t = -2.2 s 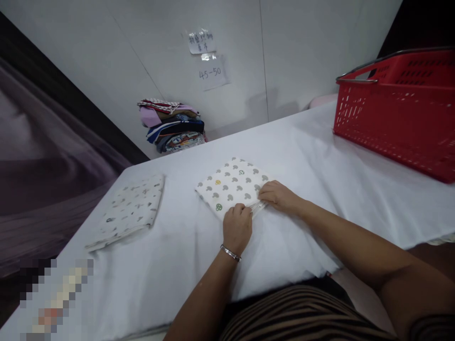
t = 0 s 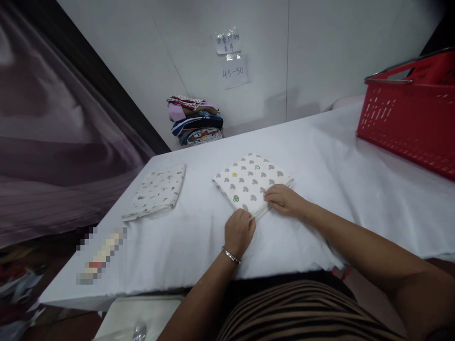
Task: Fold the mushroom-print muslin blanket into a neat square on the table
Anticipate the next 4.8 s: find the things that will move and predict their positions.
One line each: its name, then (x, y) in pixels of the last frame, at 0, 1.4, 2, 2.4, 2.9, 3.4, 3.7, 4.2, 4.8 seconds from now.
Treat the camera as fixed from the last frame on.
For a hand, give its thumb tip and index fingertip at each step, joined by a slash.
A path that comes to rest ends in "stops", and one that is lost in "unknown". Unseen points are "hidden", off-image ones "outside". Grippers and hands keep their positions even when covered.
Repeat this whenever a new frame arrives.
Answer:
left hand: (251, 218)/(251, 220) (214, 180)/(215, 177) (222, 184)/(222, 178) (251, 204)/(255, 196) (252, 204)/(255, 195) (253, 205)/(255, 196) (272, 191)/(273, 185) (285, 180)/(283, 178) (289, 181)/(284, 180)
right hand: (271, 203)/(264, 203) (252, 217)/(247, 218) (251, 216)/(244, 215) (280, 187)/(272, 186) (285, 175)/(289, 180) (286, 176)/(288, 180) (290, 174)/(291, 181) (290, 179)/(289, 180) (291, 178)/(290, 179)

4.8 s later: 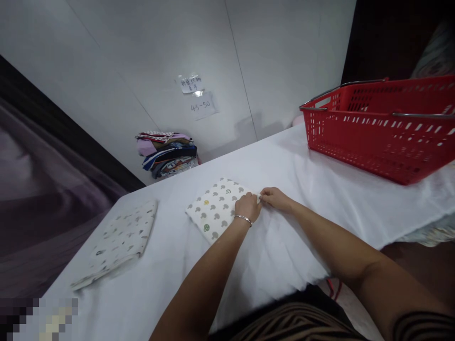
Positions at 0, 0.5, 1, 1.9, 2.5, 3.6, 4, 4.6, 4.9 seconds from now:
mushroom-print muslin blanket: (222, 207) (222, 206) (223, 206) (225, 211) (225, 219) (221, 221) stops
left hand: (260, 202)/(256, 201) (249, 196)/(249, 201) (258, 200)/(257, 201) (208, 223)/(199, 217) (197, 223)/(191, 215) (188, 253)/(202, 236) (210, 256)/(211, 249) (210, 256)/(213, 249) (215, 257)/(213, 247)
right hand: (261, 199)/(261, 200) (261, 196)/(260, 198) (263, 199)/(261, 200) (260, 200)/(257, 198) (258, 236)/(256, 217) (264, 218)/(253, 212) (255, 218)/(247, 218) (261, 214)/(253, 215) (261, 218)/(252, 213)

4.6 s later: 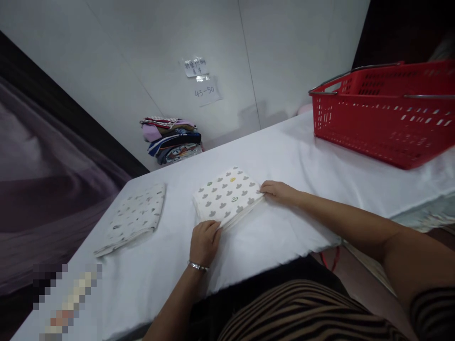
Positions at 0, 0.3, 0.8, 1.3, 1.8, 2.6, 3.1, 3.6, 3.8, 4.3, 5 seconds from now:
left hand: (219, 229)/(221, 223) (223, 230)/(221, 221) (227, 224)/(223, 217) (224, 223)/(222, 216) (223, 224)/(225, 215) (223, 226)/(227, 215) (222, 228)/(228, 216) (223, 228)/(224, 221) (219, 231)/(220, 224) (207, 235)/(209, 231) (200, 202)/(191, 205)
right hand: (266, 194)/(258, 195) (266, 197)/(258, 193) (262, 199)/(256, 193) (259, 198)/(256, 194) (256, 199)/(252, 195) (255, 200)/(251, 199) (262, 199)/(255, 196) (262, 199)/(255, 199) (258, 205)/(249, 202) (251, 209)/(241, 207) (240, 179)/(244, 170)

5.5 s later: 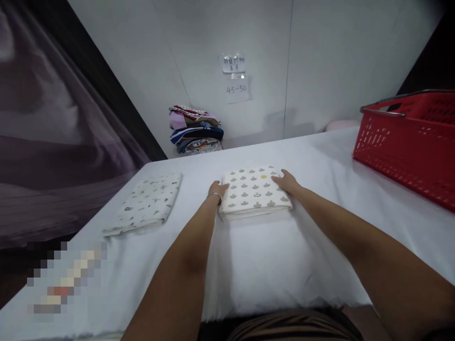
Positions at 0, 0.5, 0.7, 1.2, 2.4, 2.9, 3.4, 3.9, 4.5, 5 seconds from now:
left hand: (228, 184)/(218, 179) (236, 207)/(238, 206) (235, 212)/(236, 209) (235, 215)/(237, 209) (240, 213)/(240, 208) (235, 213)/(240, 211) (236, 215)/(242, 210) (233, 215)/(239, 210) (226, 207)/(226, 202) (232, 208)/(218, 199)
right hand: (272, 177)/(281, 169) (291, 201)/(286, 195) (291, 209)/(287, 200) (289, 209)/(285, 200) (256, 210)/(253, 207) (256, 210)/(253, 211) (256, 210)/(253, 211) (282, 209)/(272, 205) (282, 190)/(282, 185) (275, 193)/(281, 180)

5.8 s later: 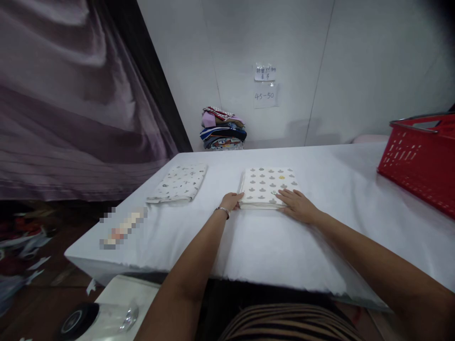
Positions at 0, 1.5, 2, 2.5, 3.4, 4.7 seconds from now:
left hand: (244, 194)/(240, 197) (247, 182)/(243, 182) (247, 180)/(244, 183) (249, 177)/(244, 180) (246, 173)/(244, 176) (242, 174)/(241, 177)
right hand: (280, 208)/(275, 195) (285, 174)/(289, 168) (284, 174)/(288, 170) (284, 175)/(288, 170) (284, 176)/(288, 171) (283, 172)/(288, 168)

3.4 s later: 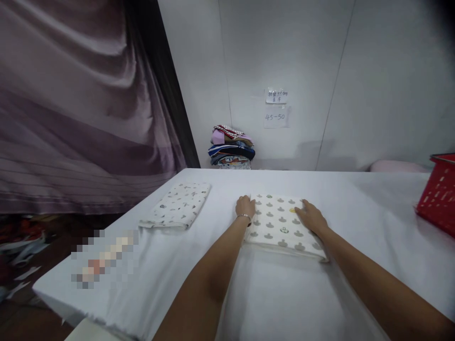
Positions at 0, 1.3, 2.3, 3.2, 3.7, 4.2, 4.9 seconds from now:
mushroom-print muslin blanket: (282, 223) (279, 220) (280, 222) (278, 235) (276, 243) (263, 238) (264, 236)
left hand: (253, 200)/(250, 202) (249, 201)/(247, 204) (250, 202)/(250, 207) (252, 211)/(250, 210) (237, 216)/(225, 212) (243, 207)/(235, 197) (289, 224)/(280, 212)
right hand: (297, 207)/(302, 200) (296, 203)/(302, 197) (286, 209)/(287, 203) unknown

